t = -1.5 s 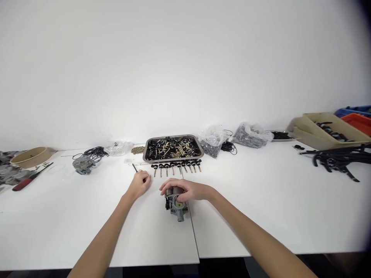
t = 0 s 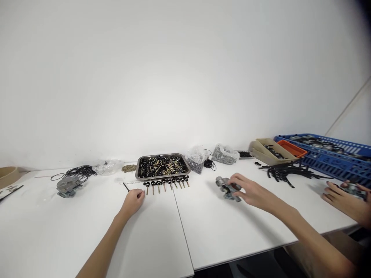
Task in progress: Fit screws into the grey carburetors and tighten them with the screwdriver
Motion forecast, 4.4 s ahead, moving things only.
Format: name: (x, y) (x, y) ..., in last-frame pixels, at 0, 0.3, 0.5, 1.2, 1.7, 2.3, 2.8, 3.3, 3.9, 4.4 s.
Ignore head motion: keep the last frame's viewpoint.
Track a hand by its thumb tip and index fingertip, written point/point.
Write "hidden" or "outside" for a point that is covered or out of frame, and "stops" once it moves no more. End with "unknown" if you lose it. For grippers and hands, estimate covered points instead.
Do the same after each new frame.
grey carburetor: (228, 189) (262, 178) (262, 181) (257, 181) (256, 181) (258, 180) stops
red and black screwdriver: (129, 191) (129, 191) (129, 191) (130, 190) (129, 191) (129, 192) (130, 191) (136, 192) stops
left hand: (143, 191)/(137, 198) (143, 191)/(137, 199) (144, 191)/(138, 199) (144, 191)/(137, 198) (144, 191)/(138, 199) (143, 193)/(137, 199) (144, 190)/(139, 198) (116, 175)/(117, 177) (90, 177)/(78, 176) (85, 180)/(84, 180)
right hand: (234, 191)/(228, 186) (265, 181)/(261, 175) (266, 182)/(262, 176) (262, 182)/(258, 177) (260, 181)/(256, 177) (222, 167)/(216, 166) (188, 179)/(184, 184) (191, 179)/(187, 182) stops

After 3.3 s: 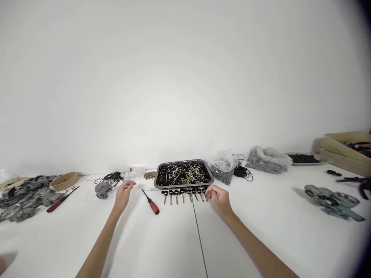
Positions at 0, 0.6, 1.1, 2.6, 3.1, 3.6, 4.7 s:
grey carburetor: (103, 190) (102, 186) (105, 187) (196, 249) (189, 247) stops
red and black screwdriver: (151, 203) (151, 203) (151, 203) (151, 203) (151, 203) (141, 207) (139, 198)
left hand: (133, 183)/(135, 185) (117, 183)/(109, 182) (113, 186)/(113, 186) (198, 245)/(196, 235) (176, 212)/(177, 210) (146, 215)/(144, 213) (138, 206)/(142, 202)

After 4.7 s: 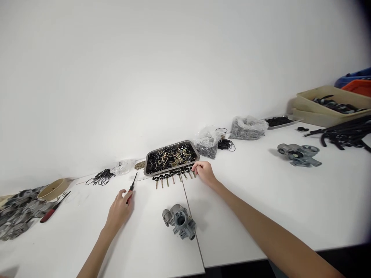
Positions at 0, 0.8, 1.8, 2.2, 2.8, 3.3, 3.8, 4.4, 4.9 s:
grey carburetor: (180, 221) (180, 221) (178, 195) (178, 189) stops
red and black screwdriver: (131, 189) (139, 185) stops
brass shaft with black head: (157, 181) (156, 181) (151, 181) (157, 183) (163, 187) stops
left hand: (131, 197)/(134, 193) (155, 184)/(158, 178) (154, 183)/(154, 178) (160, 181)/(157, 182) (162, 183)/(161, 185) (163, 183)/(161, 184) (163, 182)/(159, 185) (164, 185)/(157, 187) (168, 187)/(162, 190)
right hand: (200, 169)/(194, 171) (181, 182)/(176, 184) (174, 213)/(166, 186) (172, 201)/(170, 177) stops

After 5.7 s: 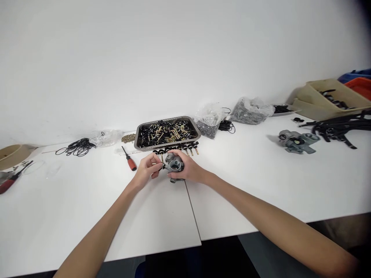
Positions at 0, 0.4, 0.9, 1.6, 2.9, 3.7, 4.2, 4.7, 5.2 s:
grey carburetor: (174, 165) (174, 165) (174, 169) (173, 173) stops
brass shaft with black head: (163, 166) (163, 168) (163, 172) (163, 175) stops
left hand: (164, 163)/(158, 165) (165, 167)/(161, 164) (163, 170)/(162, 168) (164, 180)/(165, 176) (162, 177)/(160, 172) (161, 177)/(160, 174) (160, 177)/(160, 174) (159, 178)/(160, 175) (161, 179)/(160, 178)
right hand: (169, 176)/(168, 152) (169, 176)/(168, 152) (170, 181)/(165, 156) (170, 186)/(162, 160) stops

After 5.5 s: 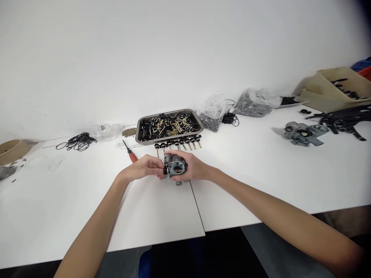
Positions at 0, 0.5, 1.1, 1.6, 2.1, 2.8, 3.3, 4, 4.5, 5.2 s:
grey carburetor: (177, 168) (176, 168) (177, 167) (176, 172) (172, 182) stops
red and black screwdriver: (130, 153) (130, 153) (130, 153) (130, 153) (120, 149) (123, 151) (99, 135) (91, 134) (95, 139) (94, 140)
brass shaft with black head: (166, 170) (165, 171) (166, 170) (165, 176) (162, 186) stops
left hand: (165, 172)/(164, 174) (164, 173)/(163, 176) (165, 171)/(162, 175) (149, 146)/(146, 157) (140, 147)/(140, 148) (133, 154)/(126, 148) (114, 139)/(110, 136) (115, 141)/(109, 137) (110, 144)/(108, 141) (105, 141)/(103, 140)
right hand: (174, 180)/(166, 153) (174, 181)/(166, 153) (174, 180)/(166, 153) (174, 187)/(163, 158) (172, 199)/(158, 168) (178, 149)/(169, 152) (179, 148)/(175, 150) (184, 118)/(185, 119) (184, 121)/(183, 122) (163, 120)/(162, 121)

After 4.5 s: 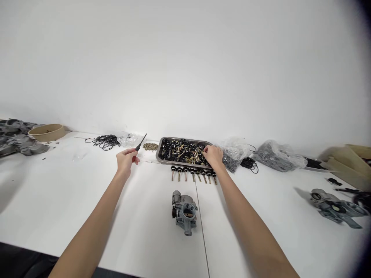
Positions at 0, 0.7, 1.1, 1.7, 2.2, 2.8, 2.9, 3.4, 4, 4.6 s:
red and black screwdriver: (137, 149) (136, 148) (139, 151) (141, 151) (141, 151) (134, 149) (135, 151) (138, 153) (138, 150) (154, 154)
round brass plate: hidden (196, 152) (189, 202) (190, 213) stops
left hand: (139, 153)/(137, 150) (136, 150)/(134, 148) (138, 152)/(136, 150) (139, 153)/(137, 151) (139, 152)/(137, 150) (134, 146)/(132, 149) (136, 148)/(133, 150) (139, 150)/(136, 150) (138, 147)/(135, 147) (150, 148)/(151, 151)
right hand: (205, 152)/(204, 152) (199, 151)/(195, 151) (191, 199)/(189, 202) (194, 211)/(193, 215) (190, 211)/(187, 205) (192, 212)/(188, 206) (193, 212)/(188, 207) (193, 211)/(187, 208) (191, 212)/(185, 206) (183, 172)/(182, 165)

